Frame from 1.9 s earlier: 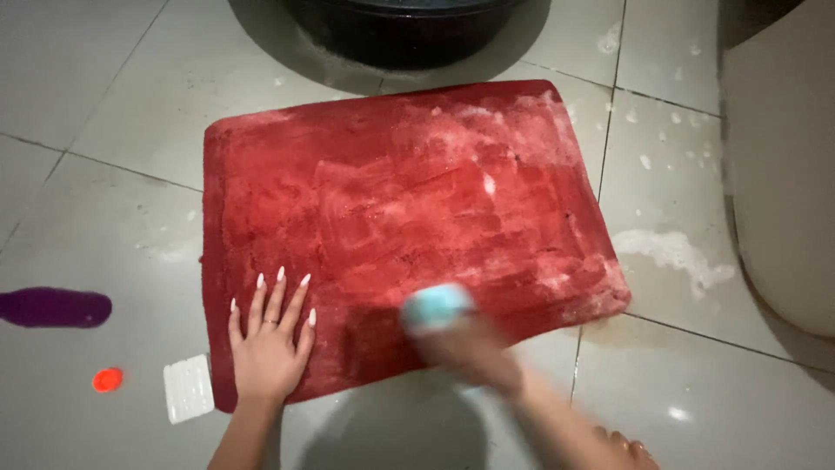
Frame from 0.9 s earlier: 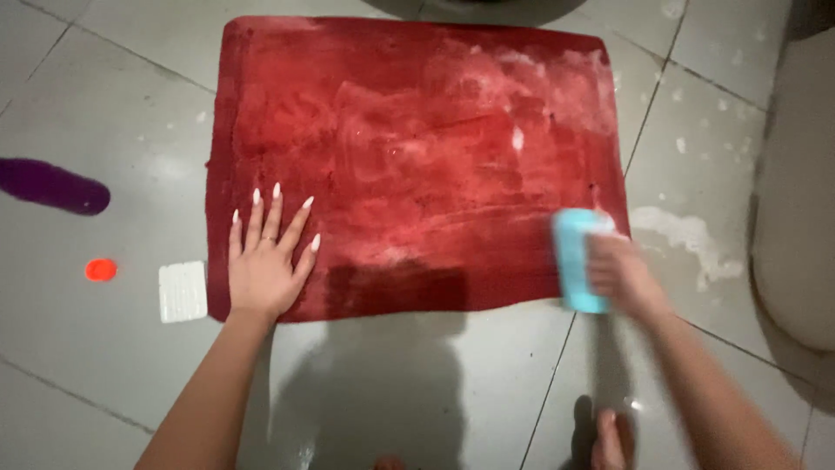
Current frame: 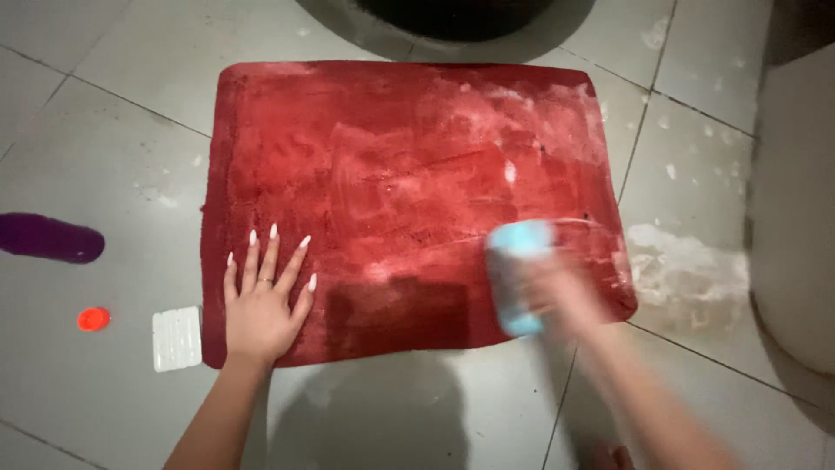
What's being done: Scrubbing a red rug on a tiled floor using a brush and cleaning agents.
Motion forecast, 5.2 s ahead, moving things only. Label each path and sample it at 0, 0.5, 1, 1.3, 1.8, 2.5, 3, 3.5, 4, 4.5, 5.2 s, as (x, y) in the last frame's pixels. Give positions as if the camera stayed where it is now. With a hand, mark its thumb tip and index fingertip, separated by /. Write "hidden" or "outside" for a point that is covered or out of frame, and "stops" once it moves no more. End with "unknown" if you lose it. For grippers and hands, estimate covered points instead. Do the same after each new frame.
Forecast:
light blue scrub brush: (521, 278) (616, 281) (304, 336) (546, 283) (318, 293) (493, 275) (500, 277) (493, 275) (492, 280) (332, 222) (541, 216)
white soap bar: (177, 338) (177, 338) (177, 338) (177, 338) (177, 338) (137, 350) (123, 359) (354, 286) (311, 263) (96, 342) (114, 333)
left hand: (312, 283)/(305, 238) (308, 275)/(298, 230) (278, 299)/(256, 253) (276, 292)/(248, 249) (234, 326)/(214, 282) (172, 357)/(145, 319) (124, 377)/(97, 332) (425, 306)/(401, 253) (302, 266)/(319, 244) (252, 294)/(195, 273) (300, 248)/(282, 204)
right hand: (525, 266)/(518, 273) (608, 249)/(609, 261) (309, 302)/(307, 326) (550, 258)/(545, 271) (311, 271)/(316, 291) (489, 235)/(492, 259) (498, 237)/(499, 261) (491, 240)/(492, 262) (484, 245)/(488, 259) (333, 263)/(312, 248) (530, 206)/(553, 202)

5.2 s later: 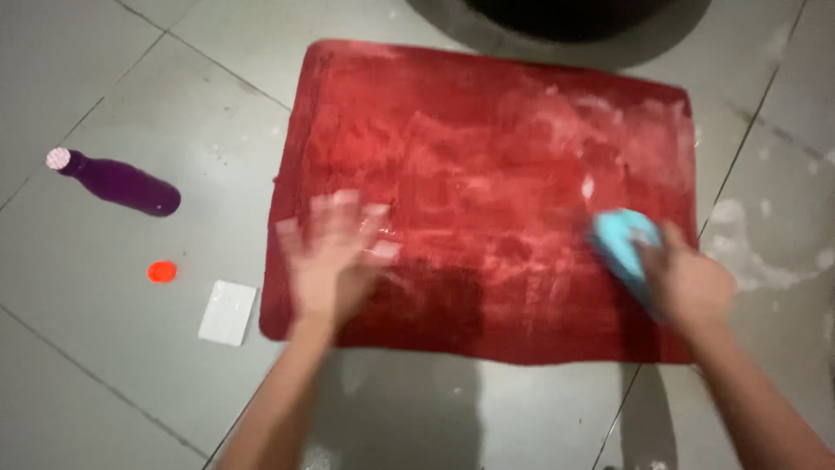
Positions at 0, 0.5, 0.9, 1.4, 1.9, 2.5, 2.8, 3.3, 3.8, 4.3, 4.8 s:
light blue scrub brush: (635, 258) (403, 284) (551, 304) (573, 322) (341, 244) (474, 325) (357, 307) (449, 321) (517, 323) (348, 304) (573, 341)
left hand: (392, 253)/(381, 208) (344, 248)/(336, 208) (334, 261)/(328, 222) (319, 255)/(307, 216) (298, 259)/(299, 218) (312, 264)/(299, 225) (308, 275)/(317, 233) (308, 273)/(310, 236) (304, 272)/(310, 235) (306, 263)/(314, 233) (304, 262)/(310, 229)
right hand: (626, 246)/(651, 245) (427, 283)/(424, 260) (532, 295)/(530, 276) (556, 319)/(550, 315) (322, 235)/(318, 227) (465, 327)/(444, 316) (351, 312)/(346, 306) (441, 322)/(427, 317) (514, 318)/(502, 320) (336, 308)/(337, 303) (552, 330)/(550, 332)

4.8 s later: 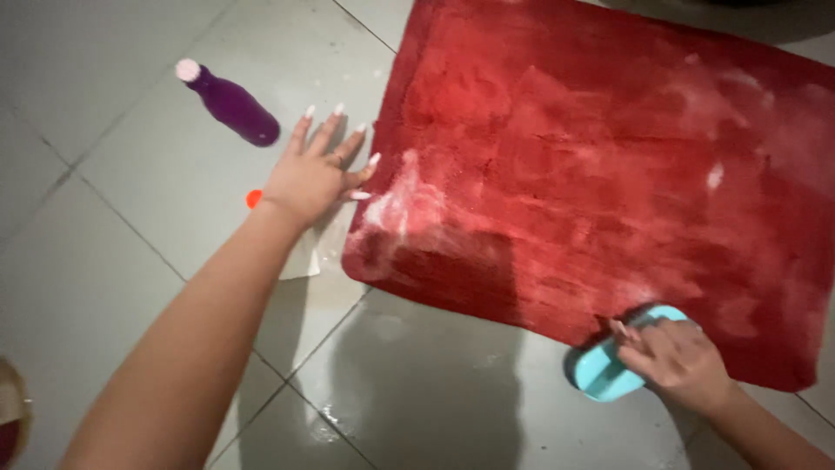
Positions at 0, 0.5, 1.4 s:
light blue scrub brush: (630, 352) (373, 236) (360, 208)
left hand: (361, 203)/(373, 172) (348, 197)/(368, 169) (386, 297)/(332, 256)
right hand: (608, 335)/(605, 337) (354, 237)/(356, 232) (345, 204)/(344, 200)

